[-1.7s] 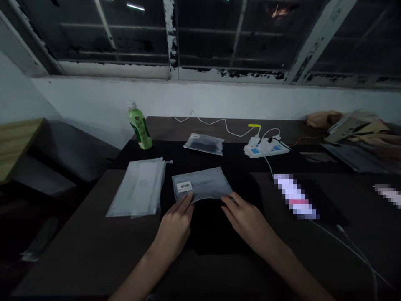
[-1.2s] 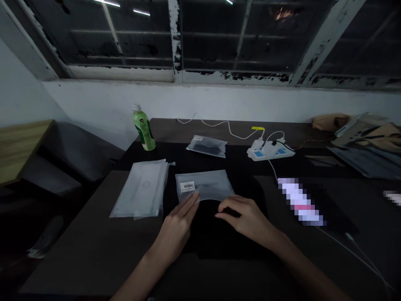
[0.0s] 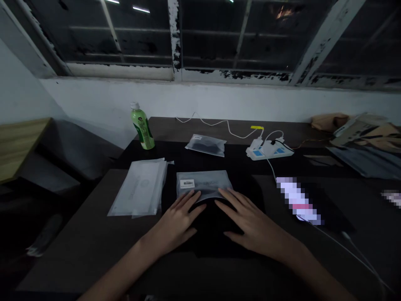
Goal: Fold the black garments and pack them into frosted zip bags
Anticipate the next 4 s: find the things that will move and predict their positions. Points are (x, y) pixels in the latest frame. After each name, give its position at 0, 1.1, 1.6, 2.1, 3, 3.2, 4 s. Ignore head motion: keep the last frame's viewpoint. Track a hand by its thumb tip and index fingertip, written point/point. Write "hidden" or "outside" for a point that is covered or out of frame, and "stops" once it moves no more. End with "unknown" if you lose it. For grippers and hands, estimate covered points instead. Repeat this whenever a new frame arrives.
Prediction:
frosted zip bag with barcode label: (204, 183) (207, 188) (206, 191) (200, 190) (200, 190) (208, 190) (206, 169)
black garment: (209, 211) (208, 194) (209, 194) (201, 192) (202, 192) (210, 192) hidden
left hand: (191, 224)/(208, 206) (195, 203)/(202, 203) (200, 211)/(202, 196) (226, 213)/(226, 208) (217, 214)/(220, 213) (200, 208)/(204, 208) (177, 196)/(174, 177)
right hand: (230, 229)/(216, 204) (224, 203)/(216, 204) (236, 214)/(230, 202) (236, 212)/(233, 218) (236, 210)/(237, 222) (245, 203)/(244, 212) (237, 175)/(222, 168)

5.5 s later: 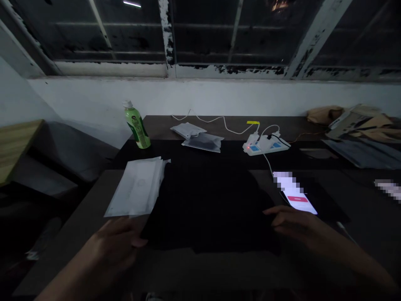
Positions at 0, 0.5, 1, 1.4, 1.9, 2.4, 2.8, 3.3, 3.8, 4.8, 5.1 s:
frosted zip bag with logo: (136, 187) (136, 187) (136, 187) (136, 187) (136, 187) (136, 187) (136, 187) (136, 187) (137, 182) (195, 172) (210, 182)
black garment: (210, 209) (210, 209) (211, 208) (207, 208) (204, 210) (197, 211) (194, 211) (193, 221) (197, 223) (211, 220) (212, 221)
left hand: (135, 243)/(142, 244) (197, 219)/(193, 197) (177, 220)/(172, 199) (168, 221)/(169, 207) (171, 221)/(175, 211) (163, 220)/(166, 209) (151, 225)/(155, 214) (174, 225)/(192, 201) (154, 196)/(150, 190) (181, 189)/(189, 185) (187, 202)/(202, 189)
right hand: (277, 229)/(276, 232) (216, 214)/(209, 196) (257, 197)/(252, 190) (236, 193)/(238, 191) (236, 207)/(235, 212) (220, 210)/(228, 215) (234, 196)/(235, 194) (184, 261)/(181, 229) (210, 209)/(216, 204) (222, 228)/(223, 225) (224, 217)/(216, 215)

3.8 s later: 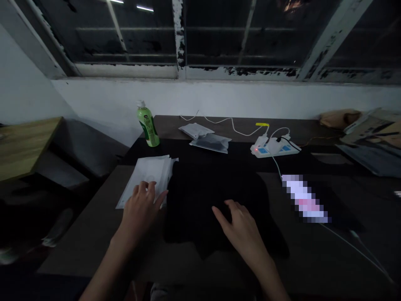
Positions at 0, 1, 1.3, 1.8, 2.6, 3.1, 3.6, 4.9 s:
frosted zip bag with logo: (147, 177) (204, 170) (218, 180) (212, 176) (213, 179) (213, 179) (208, 177) (208, 180)
black garment: (204, 220) (217, 217) (219, 218) (215, 214) (214, 214) (210, 212) (212, 207) (210, 192)
left hand: (163, 192)/(158, 186) (189, 186)/(197, 183) (195, 199)/(210, 187) (199, 201)/(211, 190) (191, 199)/(203, 191) (199, 213)/(209, 196) (200, 205)/(209, 195) (200, 196)/(206, 194)
right hand: (217, 207)/(222, 203) (229, 226)/(230, 223) (232, 215)/(224, 213) (222, 194)/(213, 191) (213, 226)/(207, 207) (215, 215)/(210, 196) (229, 206)/(221, 187) (226, 193)/(220, 191)

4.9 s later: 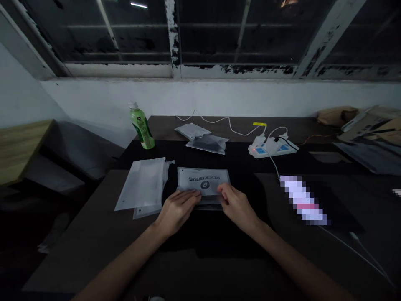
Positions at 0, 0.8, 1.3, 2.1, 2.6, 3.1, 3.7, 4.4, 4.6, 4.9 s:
frosted zip bag with logo: (204, 185) (203, 189) (202, 190) (207, 192) (200, 192) (190, 141) (190, 147) stops
black garment: (206, 196) (204, 197) (202, 198) (209, 199) (201, 199) (189, 142) (188, 147) stops
black garment: hidden hidden hidden hidden hidden (209, 206) (209, 203) (213, 213) (214, 214) (212, 211)
left hand: (196, 202)/(202, 200) (190, 212)/(194, 185) (168, 208)/(171, 198) (181, 213)/(179, 222) (172, 209)/(171, 218) (169, 207)/(171, 216) (174, 168)/(180, 165) (152, 242)/(156, 243) (163, 235)/(168, 226) (170, 206)/(174, 200)
right hand: (223, 197)/(217, 195) (228, 206)/(218, 194) (220, 221)/(210, 214) (200, 223)/(194, 227) (231, 203)/(220, 194) (209, 138)/(209, 143) (233, 164)/(230, 166) (273, 233)/(274, 238) (271, 223)/(264, 221) (254, 201)/(249, 195)

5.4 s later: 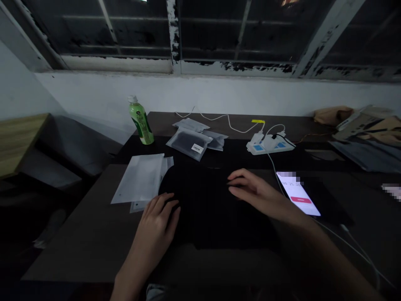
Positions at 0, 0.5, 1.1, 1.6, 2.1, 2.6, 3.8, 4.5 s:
frosted zip bag: (140, 177) (140, 177) (140, 177) (140, 177) (140, 177) (140, 177) (135, 175) (171, 162)
black garment: (206, 206) (203, 207) (191, 207) (189, 205) (192, 221) (196, 231) (196, 231) (212, 224)
left hand: (177, 208)/(180, 201) (181, 216)/(185, 215) (152, 215)/(157, 212) (152, 216)/(157, 212) (175, 224)/(187, 203) (188, 202)/(192, 196) (151, 182)/(150, 185) (158, 178)/(164, 172)
right hand: (232, 188)/(230, 182) (230, 205)/(229, 211) (222, 203)/(230, 209) (210, 207)/(209, 207) (212, 233)/(205, 223) (193, 262)/(190, 232) (200, 214)/(209, 212) (226, 214)/(226, 201)

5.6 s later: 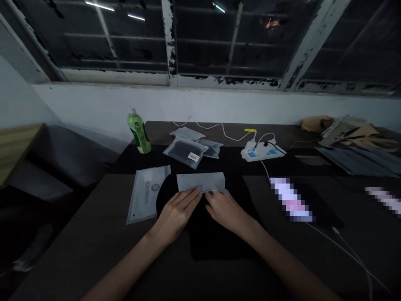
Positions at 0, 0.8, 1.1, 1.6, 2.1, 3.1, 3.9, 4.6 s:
black garment: (212, 222) (209, 223) (208, 220) (206, 217) (203, 209) (201, 197) (202, 195) (201, 194)
left hand: (193, 207)/(204, 195) (180, 207)/(194, 199) (190, 210)/(204, 200) (191, 224)/(200, 203) (180, 206)/(191, 203) (186, 211)/(196, 202) (191, 204)/(201, 190) (190, 203)/(197, 193)
right hand: (208, 204)/(203, 197) (218, 226)/(207, 215) (202, 225)/(200, 200) (224, 222)/(213, 206) (221, 205)/(209, 198) (216, 213)/(206, 206) (215, 206)/(211, 196) (211, 202)/(209, 185)

